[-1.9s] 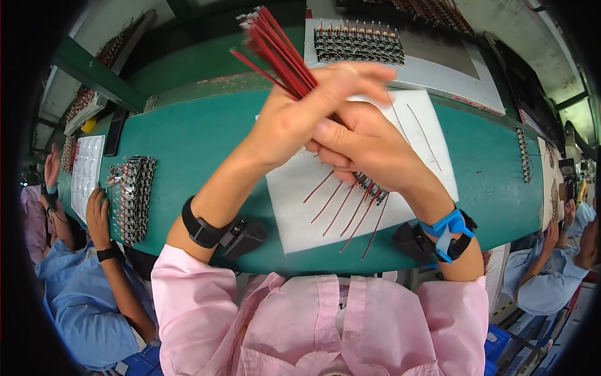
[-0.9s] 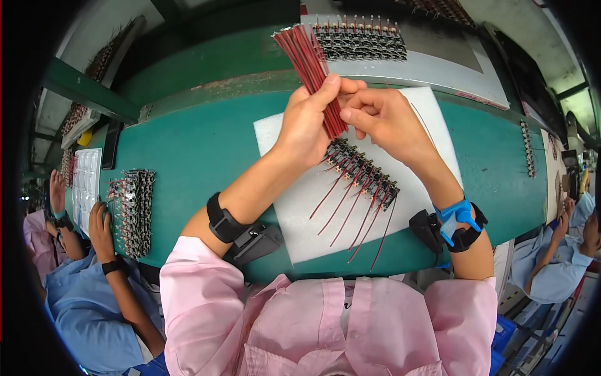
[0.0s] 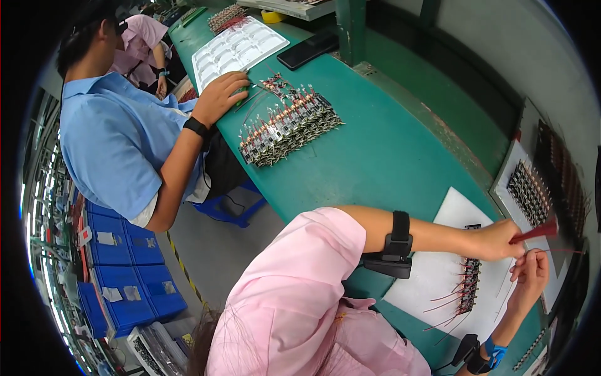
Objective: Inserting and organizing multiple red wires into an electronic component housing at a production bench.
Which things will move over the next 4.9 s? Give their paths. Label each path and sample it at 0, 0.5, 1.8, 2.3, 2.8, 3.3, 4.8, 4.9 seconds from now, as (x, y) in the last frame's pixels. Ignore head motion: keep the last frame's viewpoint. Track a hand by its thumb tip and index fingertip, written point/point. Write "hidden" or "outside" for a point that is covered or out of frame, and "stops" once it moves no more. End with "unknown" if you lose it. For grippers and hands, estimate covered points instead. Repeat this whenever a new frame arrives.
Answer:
bundle of red wires: (529, 235) (526, 254) (537, 250) (526, 234) (524, 210) (523, 213) (542, 201) (540, 202)
single red wire: (556, 251) (552, 258) (544, 253) (532, 238) (524, 224) (523, 226) (468, 289) (468, 289)
left hand: (520, 247)/(510, 251) (512, 264)/(507, 267) (527, 266)/(521, 265) (518, 244)/(511, 240) (520, 222)/(511, 221) (519, 223)/(511, 224) (548, 202)/(542, 217) (547, 202)/(544, 219)
right hand: (532, 252)/(527, 256) (526, 261)/(521, 266) (534, 265)/(530, 266) (518, 246)/(517, 245) (509, 233)/(510, 236) (508, 233)/(509, 238) (521, 244)/(524, 244) (527, 239)/(528, 239)

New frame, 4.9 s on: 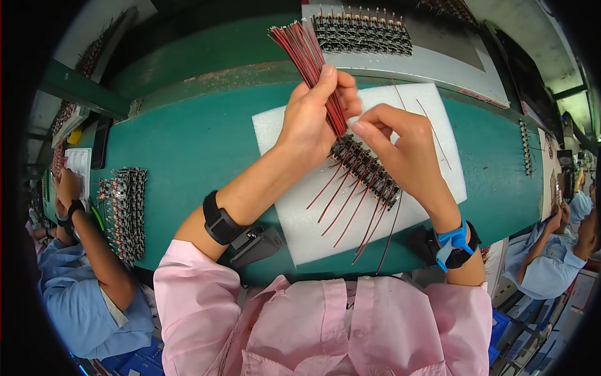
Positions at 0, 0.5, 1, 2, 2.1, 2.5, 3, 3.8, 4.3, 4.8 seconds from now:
bundle of red wires: (314, 73) (307, 75) (334, 76) (323, 91) (323, 92) (320, 96) (317, 99) (276, 77) (326, 60) (345, 72)
single red wire: hidden (335, 75) (393, 60) (364, 92) (366, 91) (365, 93) (363, 94) (334, 190) stops
left hand: (330, 57)/(355, 81) (321, 69)/(348, 85) (356, 105)/(353, 113) (319, 104)/(311, 111) (319, 104)/(311, 111) (318, 107)/(311, 109) (310, 111)/(303, 116) (293, 91)/(298, 103) (344, 55)/(368, 75) (357, 93)/(351, 106)
right hand: (354, 134)/(360, 131) (349, 118)/(348, 122) (363, 94)/(359, 100) (337, 126)/(343, 129) (337, 125)/(345, 129) (334, 127)/(342, 131) (330, 129)/(338, 134) (331, 140)/(333, 136) (351, 102)/(354, 105) (366, 93)/(364, 97)

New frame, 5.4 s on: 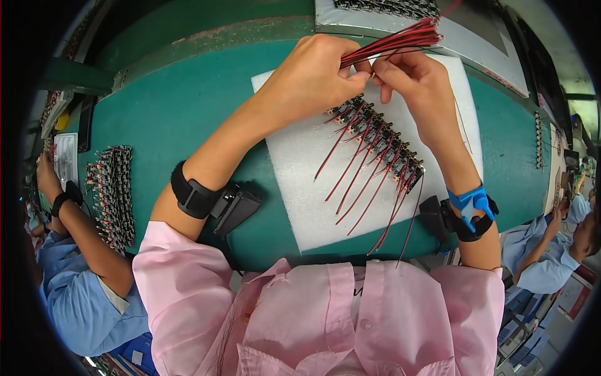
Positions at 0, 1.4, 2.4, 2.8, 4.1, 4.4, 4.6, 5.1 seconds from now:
bundle of red wires: (380, 47) (334, 36) (326, 39) (324, 62) (348, 82) (344, 87) (334, 91) (334, 95)
single red wire: (413, 39) (389, 44) (394, 50) (393, 50) (400, 52) (395, 55) (391, 54) (391, 60)
black circuit board strip: (379, 138) (379, 138) (379, 138) (372, 132) (382, 151) (379, 150) stops
left hand: (365, 75)/(352, 77) (328, 61)/(316, 67) (319, 71)/(303, 73) (316, 99)/(296, 97) (346, 112)/(328, 110) (337, 109)/(323, 106) (328, 112)/(315, 110) (324, 116)/(312, 114)
right hand: (378, 67)/(375, 71) (346, 84)/(351, 90) (341, 90)/(349, 96) (347, 95)/(357, 102) (398, 110)/(403, 113) (379, 104)/(389, 106) (369, 105)/(381, 108) (368, 109)/(378, 111)

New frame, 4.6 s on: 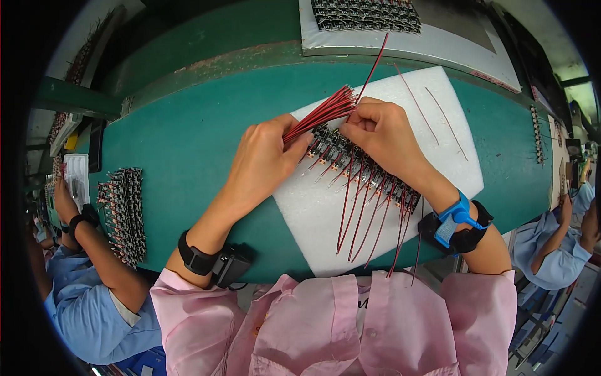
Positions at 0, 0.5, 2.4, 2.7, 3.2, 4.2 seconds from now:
bundle of red wires: (313, 118) (313, 123) (225, 118) (293, 78) (255, 100) (316, 89)
single red wire: (370, 75) (371, 80) (370, 213) stops
single red wire: hidden hidden hidden hidden (321, 69) (353, 57)
left hand: (308, 138)/(298, 137) (305, 142)/(297, 140) (237, 105)/(263, 121) (321, 72)/(361, 86) (267, 100)/(323, 111) (329, 127)/(322, 133)
right hand: (344, 127)/(356, 129) (344, 131)/(354, 132) (337, 165)/(332, 159) (334, 132)/(336, 136) (316, 144)/(316, 155) (334, 108)/(337, 117)

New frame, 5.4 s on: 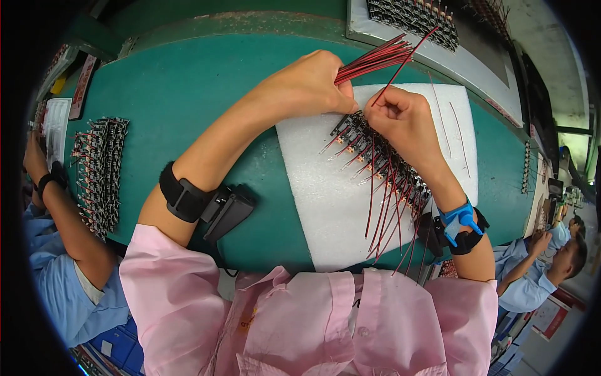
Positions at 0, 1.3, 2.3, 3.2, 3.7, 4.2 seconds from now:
bundle of red wires: (364, 65) (343, 173) (343, 173) (342, 175) (335, 181) (331, 185)
single red wire: (402, 66) (423, 62) (419, 66) (409, 84) (402, 76) (400, 99)
left hand: (349, 107)/(336, 104) (330, 144)/(340, 142) (329, 146)/(344, 145) (333, 162)/(325, 147) (334, 162)/(330, 148) (329, 168)/(324, 152)
right hand: (370, 112)/(372, 116) (389, 101)/(392, 104) (387, 100)/(389, 103) (383, 103)/(383, 98) (374, 106)/(377, 102) (372, 115)/(371, 112)

